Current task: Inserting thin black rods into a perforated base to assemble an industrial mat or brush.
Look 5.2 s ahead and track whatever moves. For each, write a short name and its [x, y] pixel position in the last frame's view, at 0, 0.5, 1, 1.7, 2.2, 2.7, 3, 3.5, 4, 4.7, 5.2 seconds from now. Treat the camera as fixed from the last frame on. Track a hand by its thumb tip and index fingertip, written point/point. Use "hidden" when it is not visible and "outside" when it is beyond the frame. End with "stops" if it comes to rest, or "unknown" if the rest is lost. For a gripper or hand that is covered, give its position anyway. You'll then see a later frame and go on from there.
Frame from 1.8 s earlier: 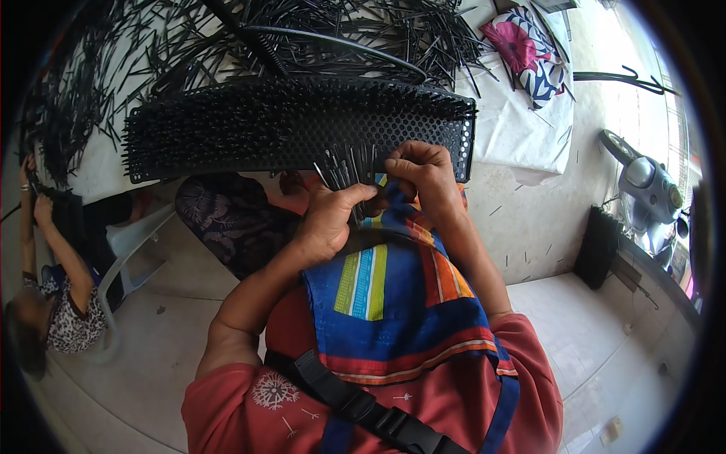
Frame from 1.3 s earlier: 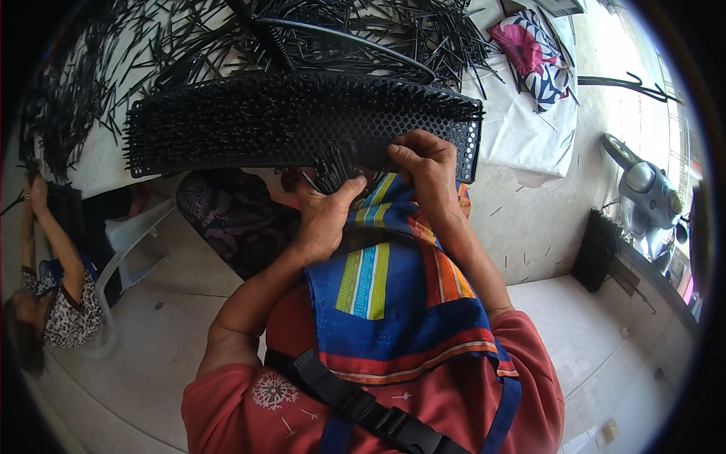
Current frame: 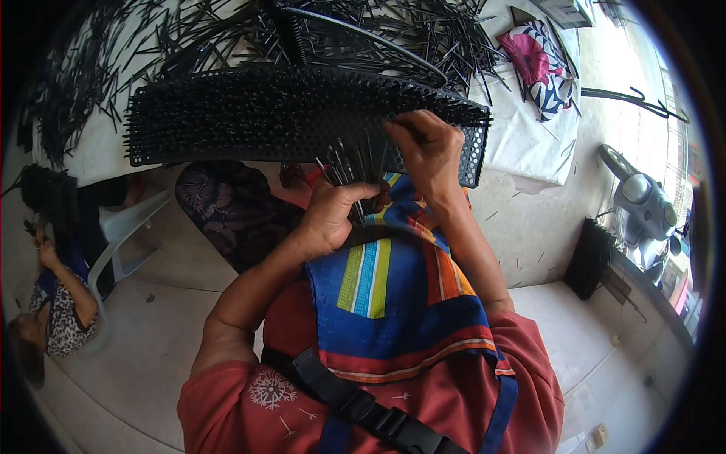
bundle of thin black rods: [354, 171] [360, 183] [354, 175] [357, 176] [348, 169] [335, 173] [359, 178] [361, 175] [360, 179] [358, 183] [341, 181]
left hand: [376, 186]/[379, 177] [384, 206]/[384, 191] [377, 189]/[380, 182] [378, 190]/[383, 183] [379, 182]/[379, 174] [364, 179]/[367, 178] [381, 193]/[383, 188] [384, 191]/[386, 183] [379, 191]/[384, 191] [377, 201]/[383, 188] [362, 194]/[365, 180]
right hand: [392, 128]/[397, 121] [390, 157]/[391, 158] [418, 120]/[425, 114] [407, 137]/[413, 122] [393, 164]/[398, 165] [474, 131]/[473, 129] [443, 124]/[450, 120] [436, 124]/[442, 117] [425, 120]/[429, 113] [384, 170]/[388, 171] [368, 162]/[372, 166]

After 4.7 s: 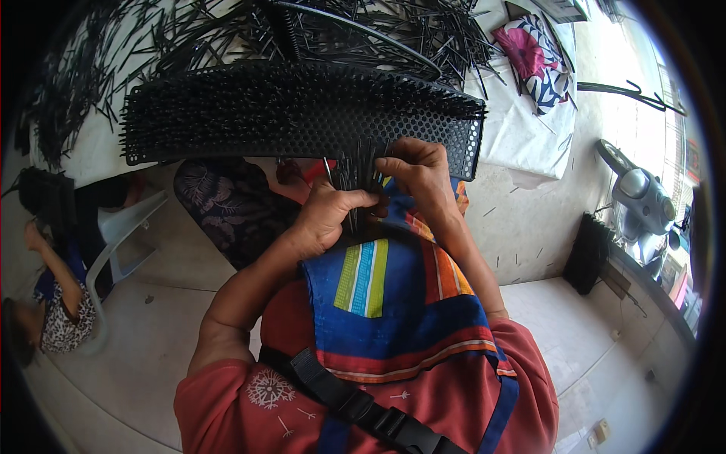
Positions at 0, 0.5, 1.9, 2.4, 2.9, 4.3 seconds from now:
bundle of thin black rods: [354, 178] [337, 176] [320, 162] [315, 167] [324, 167] [323, 167]
left hand: [373, 195]/[379, 182] [358, 189]/[361, 175] [341, 166]/[345, 153] [340, 174]/[342, 162] [345, 175]/[348, 167] [348, 171]/[349, 158]
right hand: [379, 164]/[384, 166] [364, 157]/[368, 160] [344, 98]/[345, 92] [329, 108]/[331, 101] [365, 91]/[373, 86] [363, 139]/[364, 140]

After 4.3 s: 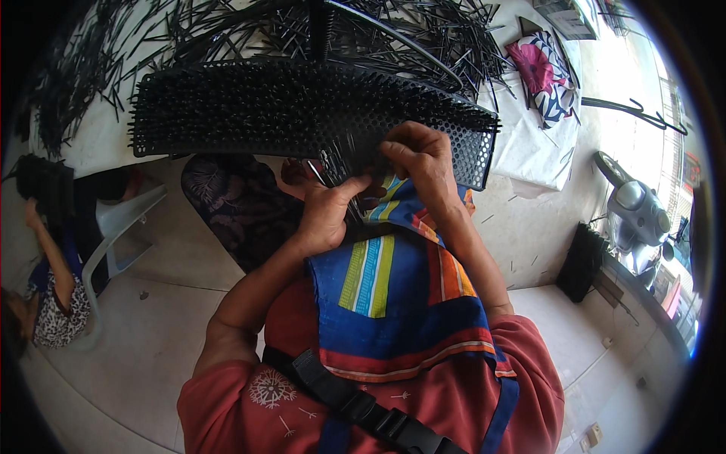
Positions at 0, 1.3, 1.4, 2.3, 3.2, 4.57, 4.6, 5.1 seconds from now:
bundle of thin black rods: [343, 170] [349, 173] [350, 173] [350, 176] [349, 171] [361, 172] [362, 172] [351, 184]
left hand: [368, 176]/[369, 163] [368, 184]/[370, 173] [369, 184]/[370, 171] [371, 187]/[370, 167] [367, 180]/[369, 170] [383, 183]/[387, 176] [384, 184]/[387, 176] [373, 193]/[377, 183]
right hand: [385, 145]/[386, 146] [382, 156]/[382, 141] [379, 165]/[378, 148] [375, 152]/[374, 139] [381, 116]/[377, 103] [386, 167]/[387, 163] [387, 168]/[388, 165] [432, 126]/[440, 123]

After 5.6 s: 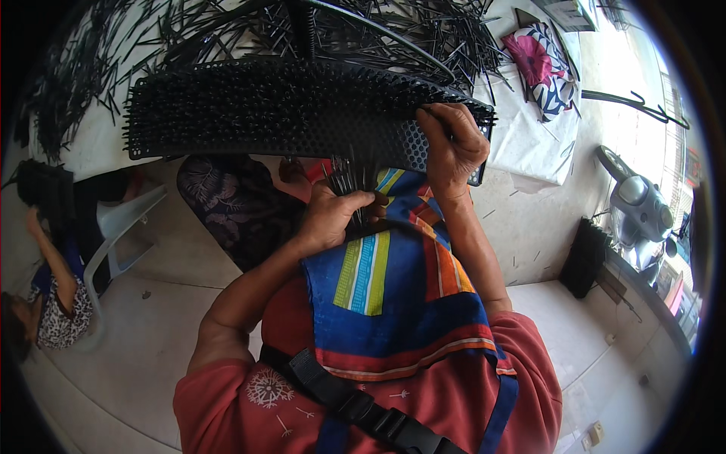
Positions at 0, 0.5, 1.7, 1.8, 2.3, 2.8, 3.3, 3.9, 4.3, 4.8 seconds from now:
bundle of thin black rods: [354, 182] [356, 176] [350, 171] [351, 172] [351, 171] [346, 176] [324, 176] [324, 174] [325, 172] [330, 169]
left hand: [372, 192]/[379, 194] [374, 184]/[381, 184] [368, 181]/[374, 177] [369, 182]/[376, 182] [369, 182]/[376, 185] [369, 185]/[374, 177] [348, 181]/[351, 167] stops
right hand: [423, 116]/[427, 111] [409, 117]/[413, 111] [432, 122]/[438, 115] [433, 122]/[439, 115] [421, 125]/[425, 117] [370, 169]/[372, 169] [358, 114]/[363, 104] [338, 116]/[344, 106] [342, 118]/[336, 100] [378, 112]/[380, 101]

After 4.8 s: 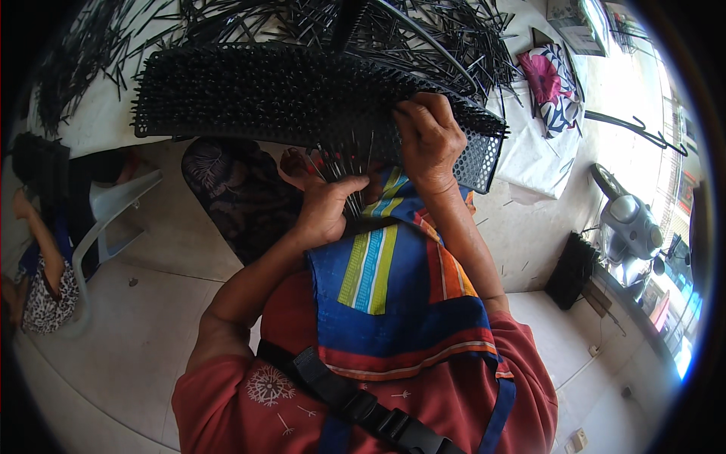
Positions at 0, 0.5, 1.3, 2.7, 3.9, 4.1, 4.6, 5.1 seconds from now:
bundle of thin black rods: [346, 166] [354, 165] [345, 168] [358, 165] [360, 166] [362, 166] [372, 168] [362, 165]
left hand: [364, 177]/[367, 160] [380, 174]/[386, 166] [368, 176]/[373, 163] [375, 174]/[381, 167] [378, 174]/[382, 168] [380, 175]/[382, 167] [396, 181]/[399, 163] [379, 171]/[385, 160]
right hand: [401, 113]/[406, 104] [386, 162]/[387, 156] [390, 122]/[392, 112] [425, 126]/[429, 121] [399, 121]/[404, 114] [398, 118]/[403, 112] [401, 151]/[403, 150] [420, 149]/[420, 154]

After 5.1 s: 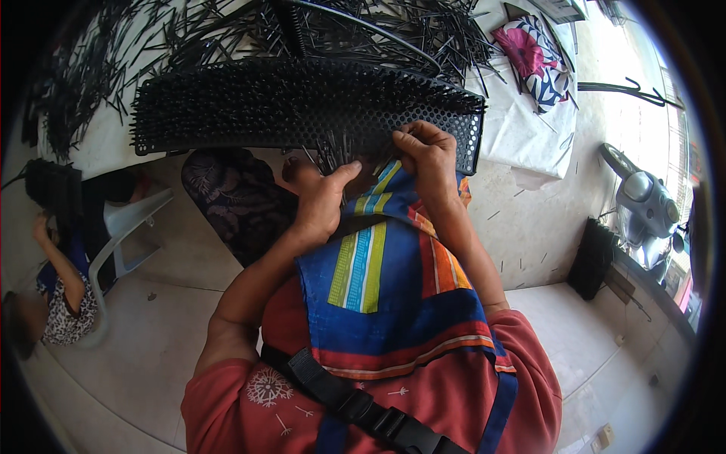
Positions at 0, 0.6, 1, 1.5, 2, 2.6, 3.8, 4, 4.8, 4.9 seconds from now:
bundle of thin black rods: [336, 158] [346, 167] [348, 164] [349, 162] [347, 159] [347, 163] [337, 168] [318, 168] [312, 164] [314, 163]
left hand: [354, 162]/[358, 151] [367, 173]/[371, 160] [367, 171]/[372, 162] [366, 169]/[372, 162] [367, 166]/[371, 156] [365, 168]/[371, 161] [361, 172]/[363, 163] [347, 165]/[349, 157] [333, 166]/[337, 157] [332, 165]/[336, 156]
right hand: [392, 136]/[393, 140] [393, 111]/[397, 103] [389, 108]/[393, 100] [389, 110]/[394, 102] [386, 135]/[391, 130] [416, 113]/[422, 109] [366, 152]/[366, 154] [356, 142]/[354, 143] [338, 100]/[338, 91] [330, 100]/[330, 90]

